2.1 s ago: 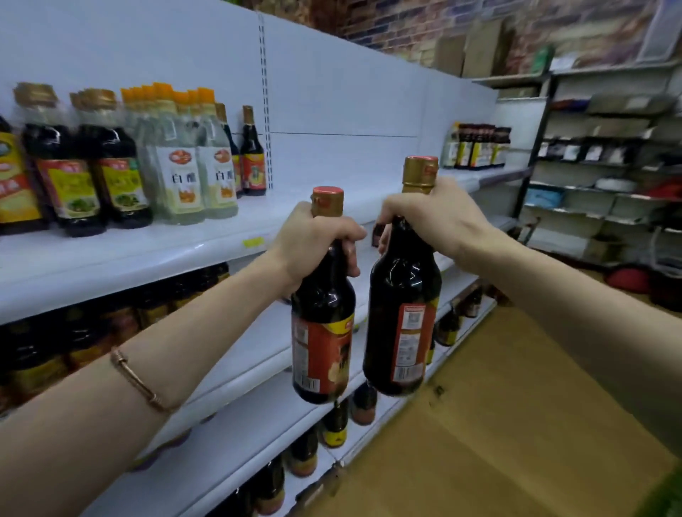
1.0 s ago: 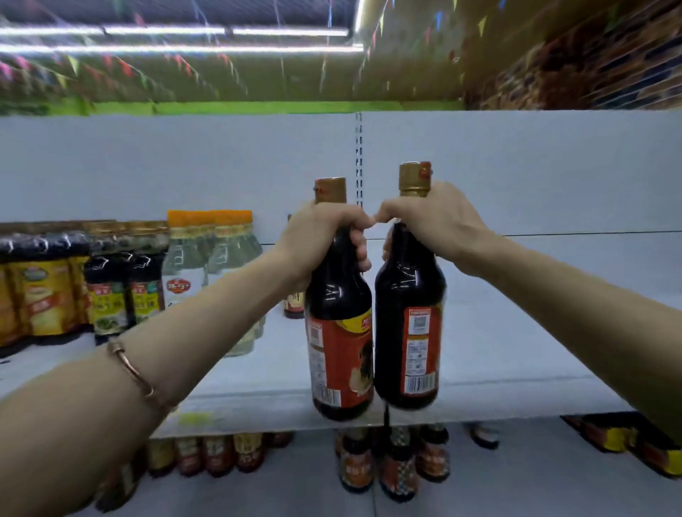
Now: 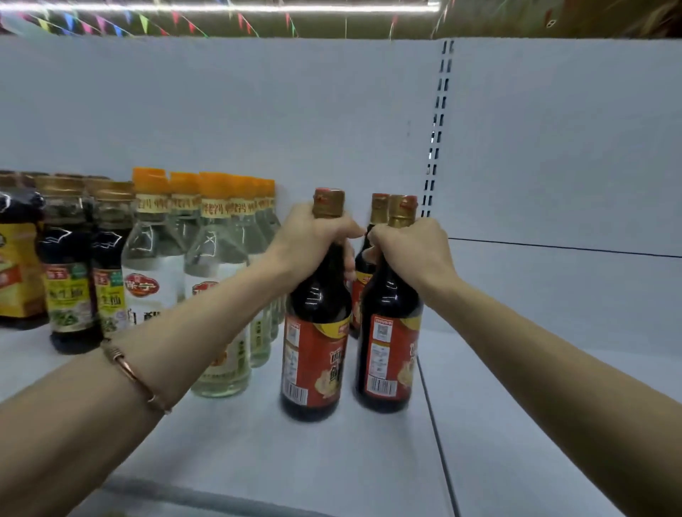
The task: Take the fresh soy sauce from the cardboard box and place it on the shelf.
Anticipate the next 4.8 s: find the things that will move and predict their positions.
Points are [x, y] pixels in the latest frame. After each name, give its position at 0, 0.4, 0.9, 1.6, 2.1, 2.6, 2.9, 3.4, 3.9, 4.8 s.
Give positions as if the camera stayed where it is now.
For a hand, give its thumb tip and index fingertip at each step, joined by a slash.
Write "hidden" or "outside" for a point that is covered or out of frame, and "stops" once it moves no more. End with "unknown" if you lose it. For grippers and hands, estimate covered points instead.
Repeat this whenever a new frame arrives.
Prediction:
red-label soy sauce bottle: [318, 318] [315, 310] [318, 303] [319, 289] [323, 283] [324, 282] [322, 284] [322, 284] hidden hidden
red-label soy sauce bottle: [391, 314] [391, 308] [384, 303] [373, 292] [373, 287] [373, 287] [375, 290] [375, 290] hidden hidden
left hand: [358, 230]/[348, 236] [354, 208]/[335, 231] [356, 270]/[320, 226] [339, 262]/[313, 237] [344, 262]/[312, 234] [347, 275]/[298, 234] [337, 320]/[327, 290] outside unknown
right hand: [374, 236]/[374, 250] [381, 230]/[379, 242] [370, 251]/[382, 231] [356, 244]/[375, 232] [357, 242]/[378, 229] [358, 244]/[397, 224] [355, 293]/[371, 290] outside unknown

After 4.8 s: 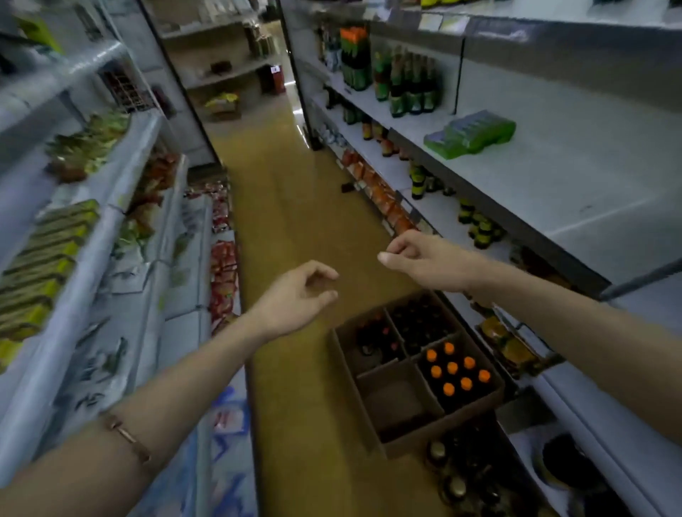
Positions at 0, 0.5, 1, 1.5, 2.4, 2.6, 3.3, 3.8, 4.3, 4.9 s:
red-label soy sauce bottle: hidden [363, 333] [363, 333] [363, 333] [354, 331] [355, 318] [376, 237] [406, 162] [459, 162] hidden
red-label soy sauce bottle: hidden [376, 322] [376, 322] [376, 322] [376, 317] [377, 305] [407, 234] [442, 193] [508, 222] hidden
left hand: [338, 291]/[339, 277] [341, 251]/[343, 247] [350, 276]/[356, 271] [365, 322]/[366, 312] [362, 327]/[360, 328] [364, 313]/[360, 317] [394, 226]/[390, 233] [446, 147]/[435, 160] [542, 150]/[509, 141] unknown
right hand: [373, 252]/[383, 252] [366, 228]/[377, 234] [369, 267]/[375, 272] [375, 319]/[384, 316] [370, 316]/[372, 313] [369, 302]/[371, 302] [410, 212]/[414, 230] [473, 150]/[460, 169] [654, 84]/[601, 137] unknown

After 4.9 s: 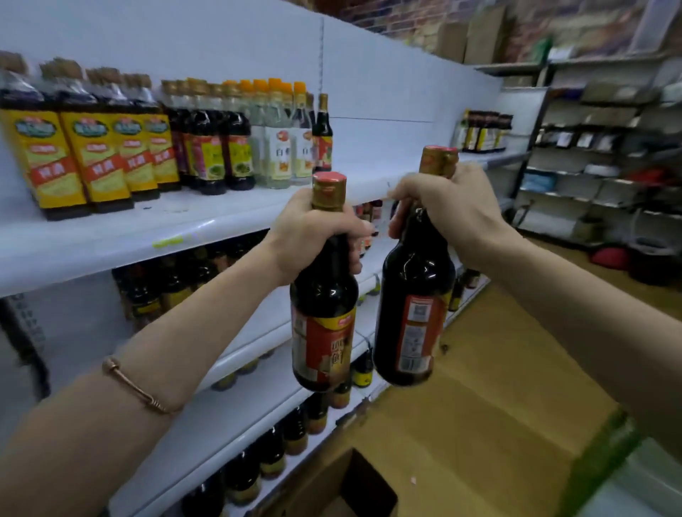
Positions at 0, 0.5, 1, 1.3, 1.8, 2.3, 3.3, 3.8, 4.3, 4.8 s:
red-label soy sauce bottle: [324, 298] [472, 243] [507, 196] [494, 186] [456, 154] [402, 134] [330, 144] [324, 144] [317, 144] [314, 144]
red-label soy sauce bottle: [417, 282] [539, 236] [561, 189] [536, 183] [478, 147] [413, 130] [351, 141] [345, 141] [340, 141] [336, 142]
left hand: [369, 231]/[350, 243] [507, 197]/[496, 202] [534, 165]/[525, 167] [514, 161]/[508, 163] [464, 128]/[463, 130] [409, 107]/[409, 107] [336, 112]/[331, 108] [334, 102]/[321, 104] [325, 101]/[311, 100] [323, 102]/[309, 100]
right hand: [390, 190]/[393, 218] [528, 165]/[522, 187] [556, 141]/[553, 153] [526, 145]/[525, 159] [468, 113]/[468, 121] [405, 93]/[407, 99] [344, 106]/[341, 120] [340, 106]/[337, 113] [336, 109]/[335, 115] [333, 110]/[334, 116]

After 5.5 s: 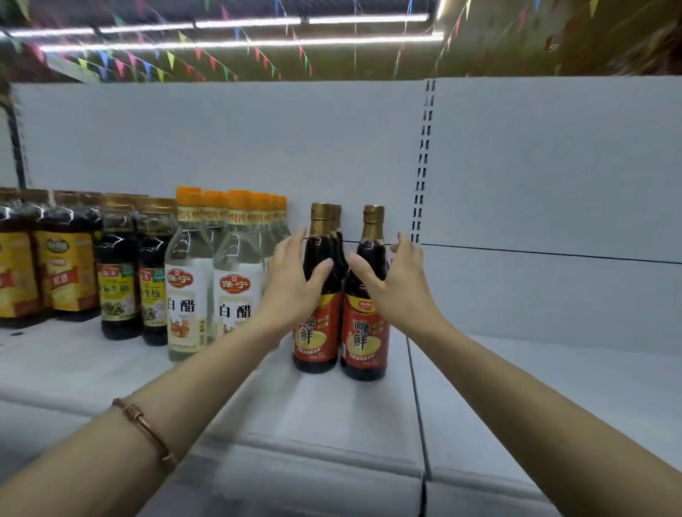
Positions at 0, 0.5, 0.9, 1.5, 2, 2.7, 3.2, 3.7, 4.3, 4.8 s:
left hand: [329, 255]/[306, 221] [191, 451]/[209, 416] unknown
right hand: [347, 251]/[393, 229] [220, 385]/[228, 375] unknown

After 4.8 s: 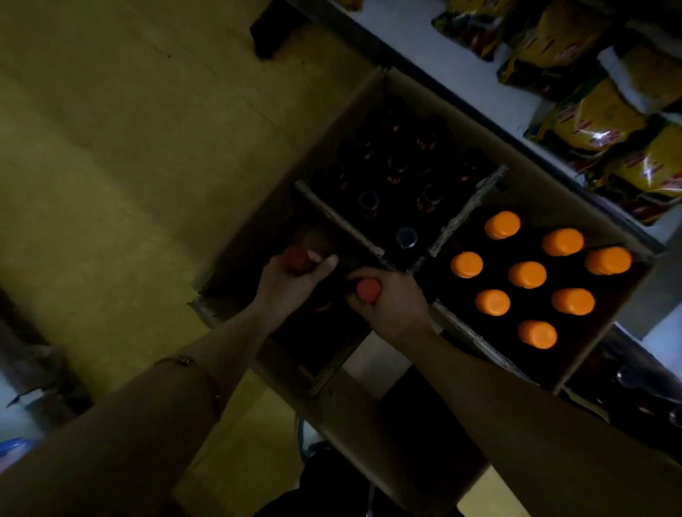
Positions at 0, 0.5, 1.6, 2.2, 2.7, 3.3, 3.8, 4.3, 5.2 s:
red-label soy sauce bottle: [307, 272] [214, 379] hidden hidden hidden hidden hidden hidden hidden
red-label soy sauce bottle: [360, 296] [539, 377] hidden hidden hidden hidden hidden hidden hidden
left hand: [336, 258]/[325, 265] [299, 244]/[262, 282] unknown

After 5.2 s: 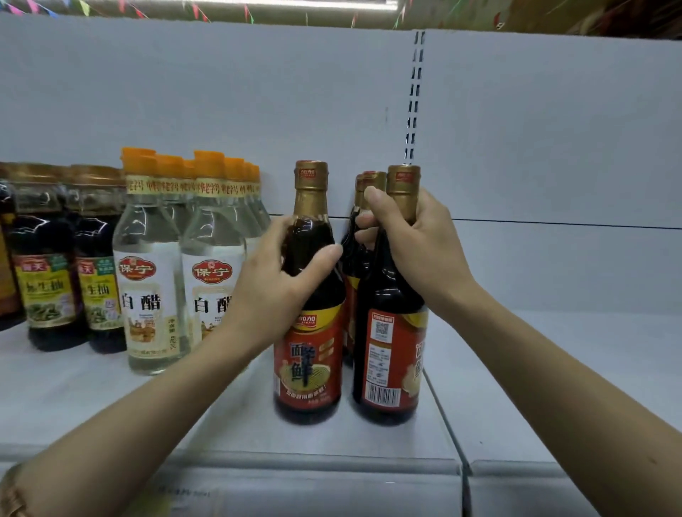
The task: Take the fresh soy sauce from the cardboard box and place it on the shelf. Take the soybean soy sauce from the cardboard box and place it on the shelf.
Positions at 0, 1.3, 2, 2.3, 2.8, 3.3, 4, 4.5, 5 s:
red-label soy sauce bottle: [391, 307] [385, 297] [375, 294] [369, 295] [369, 295] hidden hidden hidden hidden
left hand: [343, 244]/[328, 230] [339, 358]/[291, 273] [334, 349]/[283, 298] [271, 445]/[234, 381] unknown
right hand: [371, 187]/[370, 202] [382, 194]/[387, 210] [376, 211]/[395, 211] [362, 286]/[358, 264] unknown

